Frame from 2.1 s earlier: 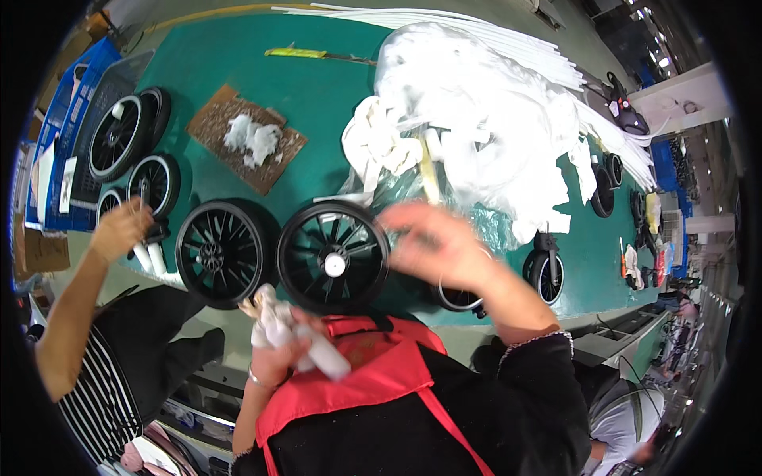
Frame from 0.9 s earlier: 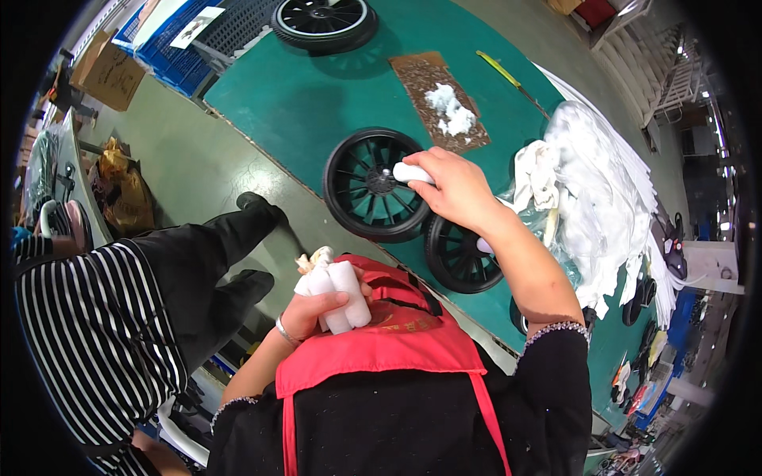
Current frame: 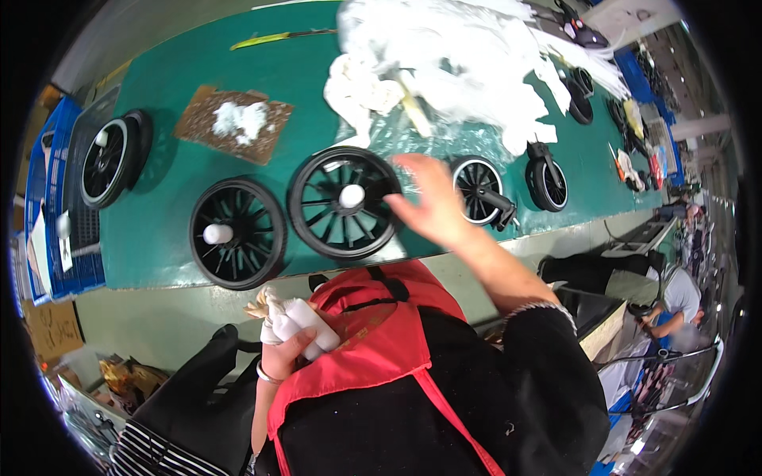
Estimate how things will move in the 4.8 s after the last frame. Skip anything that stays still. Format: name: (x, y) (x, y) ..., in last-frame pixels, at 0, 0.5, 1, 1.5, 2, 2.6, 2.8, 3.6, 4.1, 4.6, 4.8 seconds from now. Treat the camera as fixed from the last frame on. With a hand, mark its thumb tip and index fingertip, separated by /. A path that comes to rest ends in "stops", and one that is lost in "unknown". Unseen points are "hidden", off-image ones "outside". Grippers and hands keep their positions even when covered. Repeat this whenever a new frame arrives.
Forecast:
small caster wheel with black fork: (479, 192) (454, 202) (546, 104) (574, 119) (619, 163) (578, 107) (573, 109) (505, 151) (450, 144) (440, 169) (440, 169)
small caster wheel with black fork: (547, 181) (547, 181) (547, 181) (547, 181) (547, 181) (547, 181) (547, 181) (547, 181) (547, 181) (531, 190) (530, 189)
bunch of white foam sleeves: (302, 327) (444, 239) (469, 159) (452, 138) (500, 126) (421, 192) (424, 173) (428, 262) (328, 250) (336, 256) (414, 236)
white foam sleeve: hidden hidden hidden (450, 113) (497, 110) (475, 140) (482, 149) (451, 237) (463, 222) (472, 225) (472, 225)
stained white rag: (264, 306) (415, 223) (444, 179) (462, 166) (482, 152) (394, 156) (408, 142) (415, 244) (332, 243) (317, 247) (393, 233)
left hand: (311, 334)/(311, 308) (451, 232)/(441, 219) (473, 141)/(443, 121) (449, 105)/(423, 98) (514, 105)/(487, 90) (454, 171)/(444, 129) (462, 176)/(458, 139) (476, 255)/(456, 258) (347, 239)/(349, 233) (363, 255)/(346, 247) (413, 221)/(410, 216)
right hand: (396, 200)/(398, 160) (482, 230)/(474, 203) (542, 111)/(504, 97) (545, 123)/(520, 87) (594, 165)/(558, 100) (545, 121)/(529, 92) (538, 125)/(524, 103) (488, 182)/(474, 170) (453, 193)/(453, 164) (518, 168)/(544, 157) (518, 165)/(531, 153)

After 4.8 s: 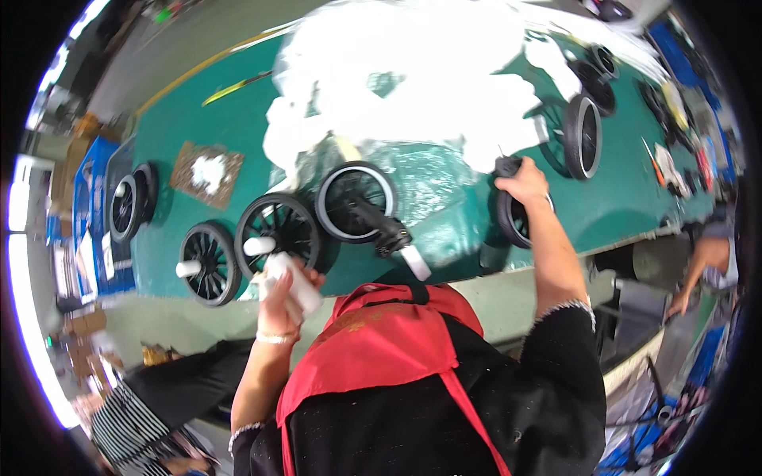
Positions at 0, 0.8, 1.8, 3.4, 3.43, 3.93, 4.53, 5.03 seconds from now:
small caster wheel with black fork: (358, 203) (358, 203) (358, 203) hidden hidden (354, 197) (246, 186) (149, 207)
small caster wheel with black fork: (520, 212) (542, 237) (396, 325) (138, 294) (138, 290) (164, 258) (150, 258) (150, 258)
bunch of white foam sleeves: (293, 283) (233, 248) (276, 265) hidden hidden hidden hidden hidden
white foam sleeve: (416, 262) (416, 262) hidden hidden hidden (419, 260) (308, 249) (180, 224)
stained white rag: (269, 281) hidden (241, 282) hidden hidden (145, 295) (190, 288) (195, 280)
left hand: (288, 271)/(298, 263) (207, 228)/(223, 227) (273, 246)/(287, 236) (140, 314)/(145, 293) (139, 308)/(144, 289) (153, 275)/(156, 277) (209, 280)/(187, 266) (207, 281)/(195, 261)
right hand: (501, 183)/(525, 165) (573, 190)/(563, 190) (395, 340)/(342, 272) (241, 234)/(246, 209) (266, 214)/(274, 187) (378, 207)/(396, 166) (291, 183)/(314, 149) (150, 206)/(158, 186)

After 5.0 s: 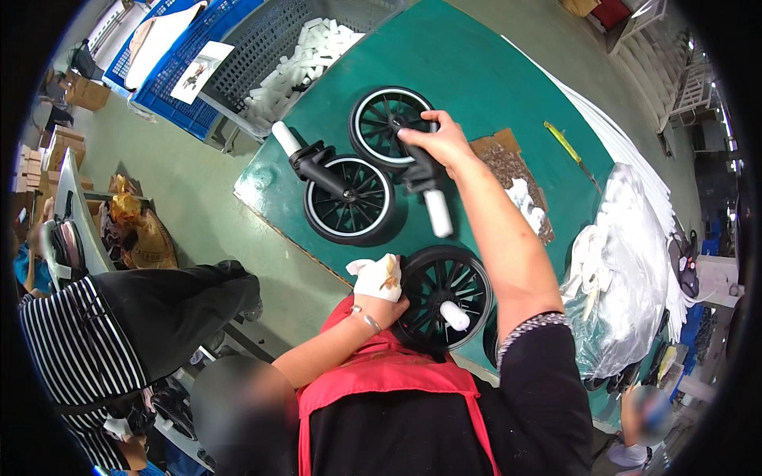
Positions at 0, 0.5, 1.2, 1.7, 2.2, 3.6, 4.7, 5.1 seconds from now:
large black spoked wheel: (443, 297) (426, 287) (431, 303) (445, 292) (466, 283) (449, 65) stops
large black spoked wheel: (492, 339) (528, 328) (543, 345) (511, 310) (469, 294) (465, 49) stops
small caster wheel with black fork: (393, 129) (368, 102) stops
white foam sleeve: (454, 315) (430, 301) (439, 300) (470, 332) (495, 272) hidden hidden hidden
white foam sleeve: (438, 213) (427, 154) stops
stained white rag: (377, 276) (364, 282) (349, 318) (393, 315) (382, 295) (413, 132) (585, 334) (586, 350)
left hand: (405, 296)/(399, 257) (388, 302)/(393, 251) (385, 310)/(382, 316) (437, 311)/(436, 311) (428, 291)/(434, 298) (429, 105)/(431, 106) (595, 320)/(594, 308) (594, 341)/(591, 328)
right hand: (409, 137)/(429, 121) (559, 302)/(573, 297) (559, 361)/(564, 344) (498, 370)/(523, 362) (426, 371)/(451, 346) (591, 385)/(596, 386) (619, 365)/(629, 358) (613, 364)/(624, 359)

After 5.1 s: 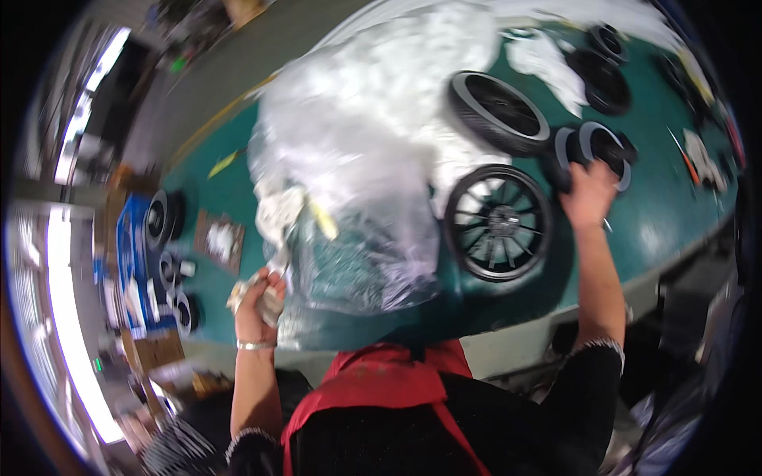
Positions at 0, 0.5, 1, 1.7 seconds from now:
stained white rag: (257, 299) (330, 348) hidden hidden
small caster wheel with black fork: (607, 152) (368, 272) (159, 350) (255, 334)
small caster wheel with black fork: (571, 159) (440, 283) (223, 360) (200, 349)
left hand: (262, 283)/(267, 271) (317, 309)/(363, 332) (209, 322)/(230, 315) (196, 311)/(212, 311)
right hand: (571, 192)/(580, 167) (541, 344)/(614, 284) (245, 349)/(244, 333) (306, 304)/(302, 269)

